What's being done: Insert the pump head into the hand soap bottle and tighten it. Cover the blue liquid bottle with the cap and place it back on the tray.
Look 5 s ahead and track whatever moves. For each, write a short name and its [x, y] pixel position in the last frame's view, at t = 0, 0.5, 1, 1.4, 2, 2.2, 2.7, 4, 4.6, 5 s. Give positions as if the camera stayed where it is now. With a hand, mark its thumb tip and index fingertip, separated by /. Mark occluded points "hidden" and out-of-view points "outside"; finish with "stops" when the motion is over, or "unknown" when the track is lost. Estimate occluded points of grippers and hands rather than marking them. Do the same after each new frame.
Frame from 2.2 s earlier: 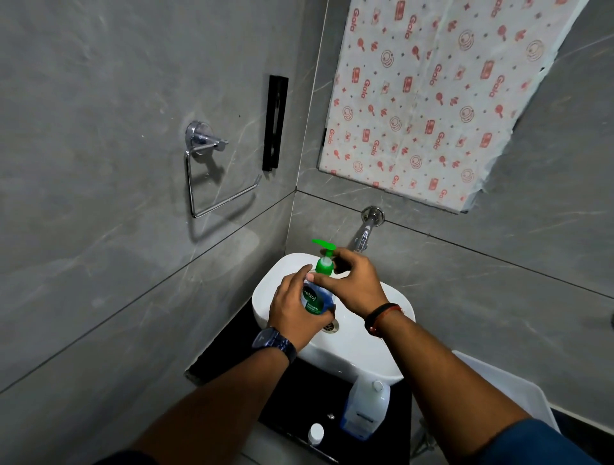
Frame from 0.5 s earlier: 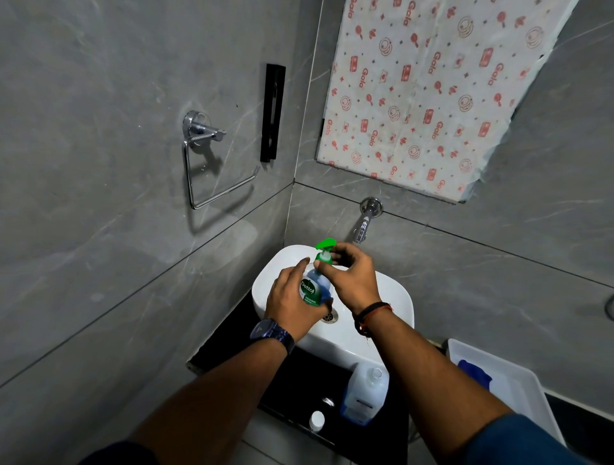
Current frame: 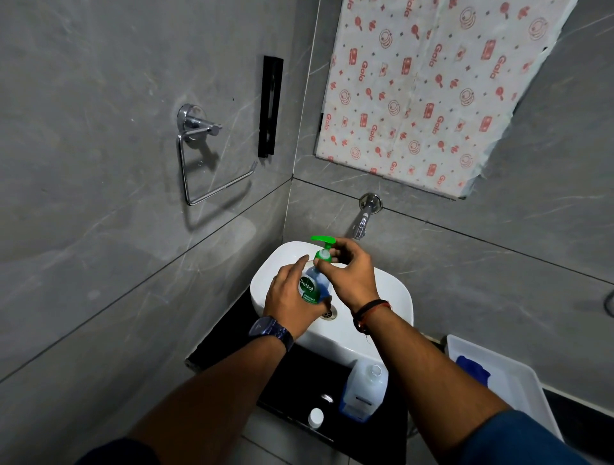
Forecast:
clear hand soap bottle with green label: [314, 285] [314, 285] [312, 283] [313, 282] [311, 282] [313, 283] [297, 285] [241, 347] stops
green pump head: [326, 245] [326, 244] [325, 244] [327, 243] [325, 244] [328, 244] [300, 255] [241, 324] stops
small white bottle cap: [316, 417] [316, 417] [316, 417] [316, 417] [316, 417] [316, 417] [316, 417] [316, 417] [318, 418] [322, 389]
left hand: [328, 302]/[306, 257] [328, 303]/[306, 257] [327, 302]/[304, 256] [325, 301]/[303, 254] [326, 298]/[299, 254] [327, 300]/[302, 254] [310, 301]/[286, 260] [271, 367]/[228, 340] [328, 445]/[326, 404] [332, 386]/[325, 376]
right hand: [314, 261]/[326, 246] [311, 257]/[327, 242] [307, 260]/[324, 246] [306, 258]/[317, 250] [311, 230]/[329, 248] [323, 233]/[333, 252] [314, 246]/[295, 240] [340, 395]/[374, 383] [345, 407]/[371, 378] [347, 400]/[372, 372]

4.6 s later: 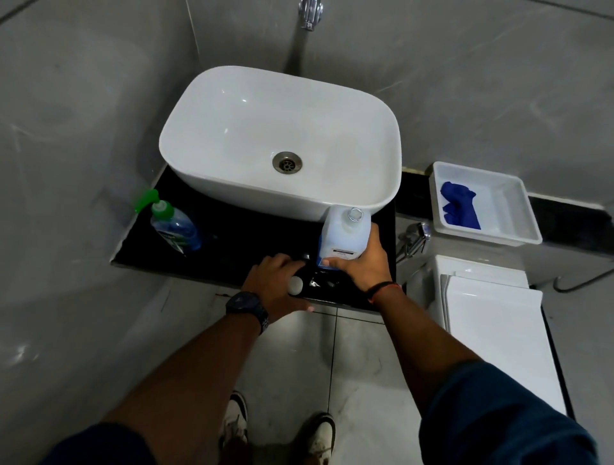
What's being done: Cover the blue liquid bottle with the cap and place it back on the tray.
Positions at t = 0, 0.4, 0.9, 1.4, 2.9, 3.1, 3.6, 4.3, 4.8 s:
plastic bottle of blue liquid: [344, 237] [345, 237] [372, 150] [411, 72] [400, 65] [401, 69] [389, 79] [434, 56] [504, 64]
small white bottle cap: [295, 285] [293, 255] [388, 54] outside outside outside outside outside outside
left hand: [311, 306]/[304, 267] [305, 249]/[295, 239] [393, 62]/[375, 39] outside outside outside outside [471, 52]/outside [565, 40]/outside
right hand: [325, 266]/[353, 228] [327, 260]/[354, 222] [340, 184]/[381, 138] [363, 132]/[412, 61] [364, 101]/[414, 36] [365, 106]/[412, 37] [363, 120]/[401, 43] [412, 108]/[432, 46] [478, 89]/[528, 73]

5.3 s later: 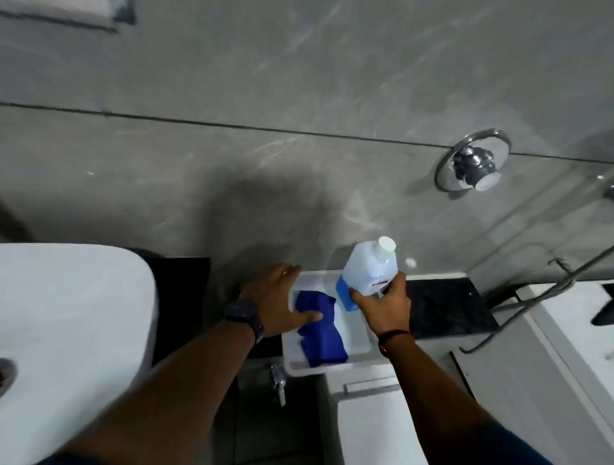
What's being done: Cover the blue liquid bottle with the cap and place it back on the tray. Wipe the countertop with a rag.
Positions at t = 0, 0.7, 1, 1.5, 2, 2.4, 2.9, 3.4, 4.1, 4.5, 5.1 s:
small white bottle cap: [385, 246] [379, 263] stops
blue rag: [320, 328] [320, 328] [318, 320] [312, 309] outside outside outside outside outside outside outside
left hand: [320, 313]/[300, 263] [306, 313]/[287, 282] [300, 306]/[289, 281] [294, 300]/[288, 277] outside/[96, 434] outside outside outside outside outside outside
right hand: [350, 290]/[380, 275] [350, 291]/[379, 284] [311, 316]/[332, 294] [314, 305]/[319, 285] [184, 460]/[205, 412] outside outside outside outside outside outside

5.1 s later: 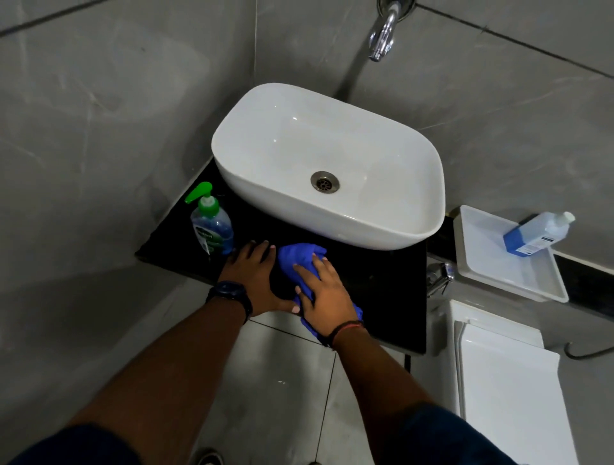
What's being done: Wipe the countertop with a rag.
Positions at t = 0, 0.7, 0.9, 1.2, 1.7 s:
blue rag: [309, 277] [353, 293] [421, 281] [501, 264] [487, 240]
left hand: [297, 308]/[272, 247] [321, 300]/[304, 258] [377, 296]/[370, 263] [487, 275]/[484, 254] [478, 232]/[474, 209]
right hand: [303, 290]/[299, 267] [364, 313]/[349, 289] [429, 305]/[418, 277] [507, 273]/[508, 252] [487, 243]/[485, 230]

